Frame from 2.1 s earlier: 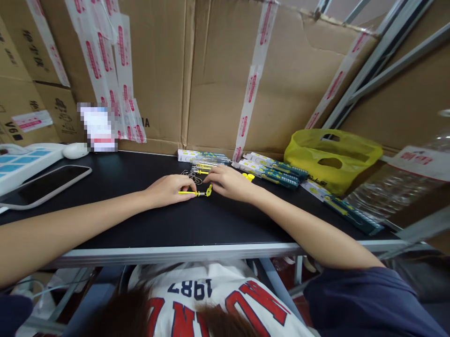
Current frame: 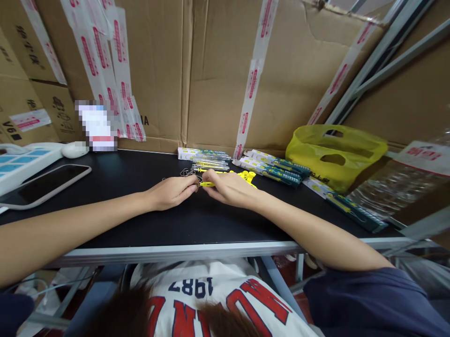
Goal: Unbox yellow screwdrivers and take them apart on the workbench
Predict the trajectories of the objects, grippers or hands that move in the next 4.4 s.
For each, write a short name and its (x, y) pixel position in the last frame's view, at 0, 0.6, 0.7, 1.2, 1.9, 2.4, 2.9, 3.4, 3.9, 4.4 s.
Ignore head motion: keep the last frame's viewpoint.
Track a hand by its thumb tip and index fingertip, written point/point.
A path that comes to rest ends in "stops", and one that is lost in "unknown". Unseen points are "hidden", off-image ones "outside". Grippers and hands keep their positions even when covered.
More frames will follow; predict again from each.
yellow screwdriver: (204, 184) (200, 184) (199, 185) (199, 187) (192, 188) (191, 188) (190, 190) (190, 195) stops
left hand: (196, 188)/(193, 193) (198, 190)/(192, 194) (198, 191)/(192, 195) (196, 190)/(198, 193) (194, 191)/(188, 194) (195, 191)/(188, 194) (198, 195)/(191, 195) (197, 198)/(192, 200) (192, 198)/(187, 204) (197, 197)/(194, 200)
right hand: (205, 189)/(204, 183) (203, 187)/(206, 189) (203, 188)/(206, 190) (201, 184)/(205, 193) (197, 193)/(203, 192) (199, 192)/(204, 195) (200, 196)/(205, 198) (202, 200)/(203, 202) (207, 194)/(207, 192) (224, 169)/(229, 172)

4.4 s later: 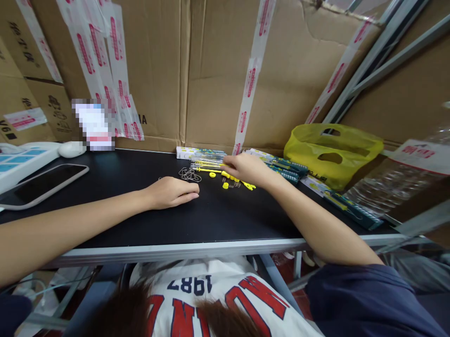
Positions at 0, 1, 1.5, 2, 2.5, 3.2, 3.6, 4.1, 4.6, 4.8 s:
yellow screwdriver: (186, 195) (188, 193) (200, 196) (202, 174) (204, 166) (199, 174) (197, 178) (190, 177) (196, 189) (196, 189)
left hand: (196, 196)/(192, 199) (186, 198)/(194, 193) (195, 198)/(205, 197) (190, 173)/(184, 165) (191, 172)/(190, 166) (192, 183)/(196, 175) (196, 189)/(202, 166) (194, 180)/(198, 180) (196, 191)/(197, 191) (196, 192)/(196, 192)
right hand: (223, 168)/(228, 171) (233, 166)/(239, 168) (207, 190)/(198, 182) (208, 188)/(208, 187) (212, 169)/(213, 161) (210, 174)/(206, 169) (209, 179)/(200, 171) (208, 177)/(208, 173) (205, 183)/(205, 184) (204, 186)/(205, 189)

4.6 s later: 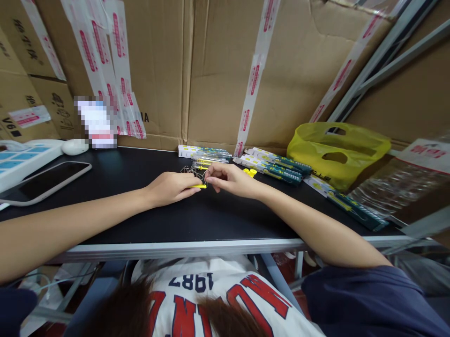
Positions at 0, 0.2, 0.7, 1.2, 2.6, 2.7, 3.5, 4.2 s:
left hand: (198, 190)/(199, 189) (198, 190)/(198, 191) (199, 190)/(198, 189) (200, 193)/(199, 192) (196, 185)/(203, 169) (196, 184)/(202, 165) (193, 187)/(201, 175) (196, 188)/(192, 189)
right hand: (207, 181)/(207, 182) (206, 185)/(207, 187) (207, 178)/(210, 177) (205, 179)/(205, 180) (198, 189)/(204, 196) (197, 189)/(204, 196) (194, 191)/(202, 200) (195, 193)/(205, 200)

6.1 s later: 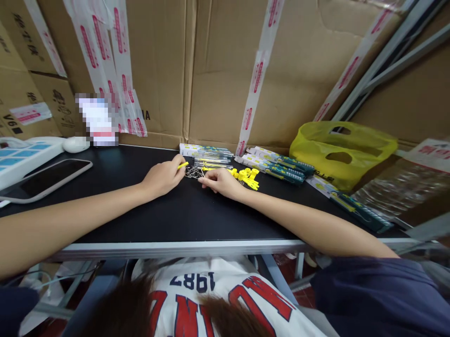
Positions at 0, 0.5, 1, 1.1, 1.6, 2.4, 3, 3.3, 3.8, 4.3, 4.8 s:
yellow screwdriver: (183, 166) (184, 166) (206, 204) (209, 209) (210, 193) (206, 173) (204, 186) (205, 187) (205, 187) (203, 184) (215, 157)
left hand: (186, 168)/(184, 166) (187, 167)/(186, 168) (205, 204)/(207, 209) (205, 205)/(211, 212) (200, 190)/(215, 188) (193, 178)/(191, 177) (196, 188)/(192, 188) (195, 189)/(193, 188) (195, 189)/(192, 187) (197, 187)/(196, 185) (194, 180)/(199, 175)
right hand: (196, 178)/(205, 188) (195, 168)/(209, 178) (200, 171)/(202, 188) (200, 174)/(203, 188) (201, 179)/(203, 187) (219, 160)/(226, 164) (236, 171)/(246, 167) (245, 181)/(254, 175) (247, 189)/(255, 185) (214, 185)/(215, 183) (224, 159)/(224, 160)

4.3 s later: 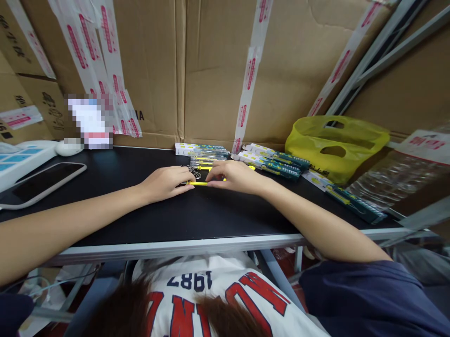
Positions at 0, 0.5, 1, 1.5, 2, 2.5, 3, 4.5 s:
yellow screwdriver: (199, 183) (210, 156) (207, 160) hidden hidden hidden hidden hidden
left hand: (193, 187)/(192, 185) (190, 180)/(194, 174) (189, 181)/(188, 184) (186, 174)/(185, 175) (182, 151)/(185, 145) (182, 154)/(183, 146) (181, 155)/(182, 146) (172, 157)/(171, 146)
right hand: (210, 184)/(210, 182) (219, 157)/(219, 158) (214, 158)/(215, 159) (220, 154)/(220, 154) (226, 150)/(227, 151) (206, 171)/(207, 162) (208, 169)/(207, 162) (212, 163)/(212, 157)

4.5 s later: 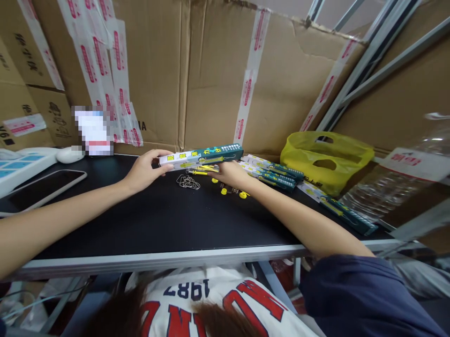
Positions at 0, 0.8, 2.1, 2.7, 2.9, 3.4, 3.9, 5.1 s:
long white and teal screwdriver box: (202, 156) (203, 173) (210, 173) stops
left hand: (173, 167)/(172, 156) (172, 170)/(178, 158) (172, 181)/(176, 170) (169, 181)/(175, 172) (169, 181)/(176, 172) (167, 182)/(176, 171) (165, 180)/(175, 174) (174, 169)/(172, 165)
right hand: (211, 173)/(211, 167) (227, 184)/(222, 184) (234, 180)/(230, 168) (236, 177)/(230, 166) stops

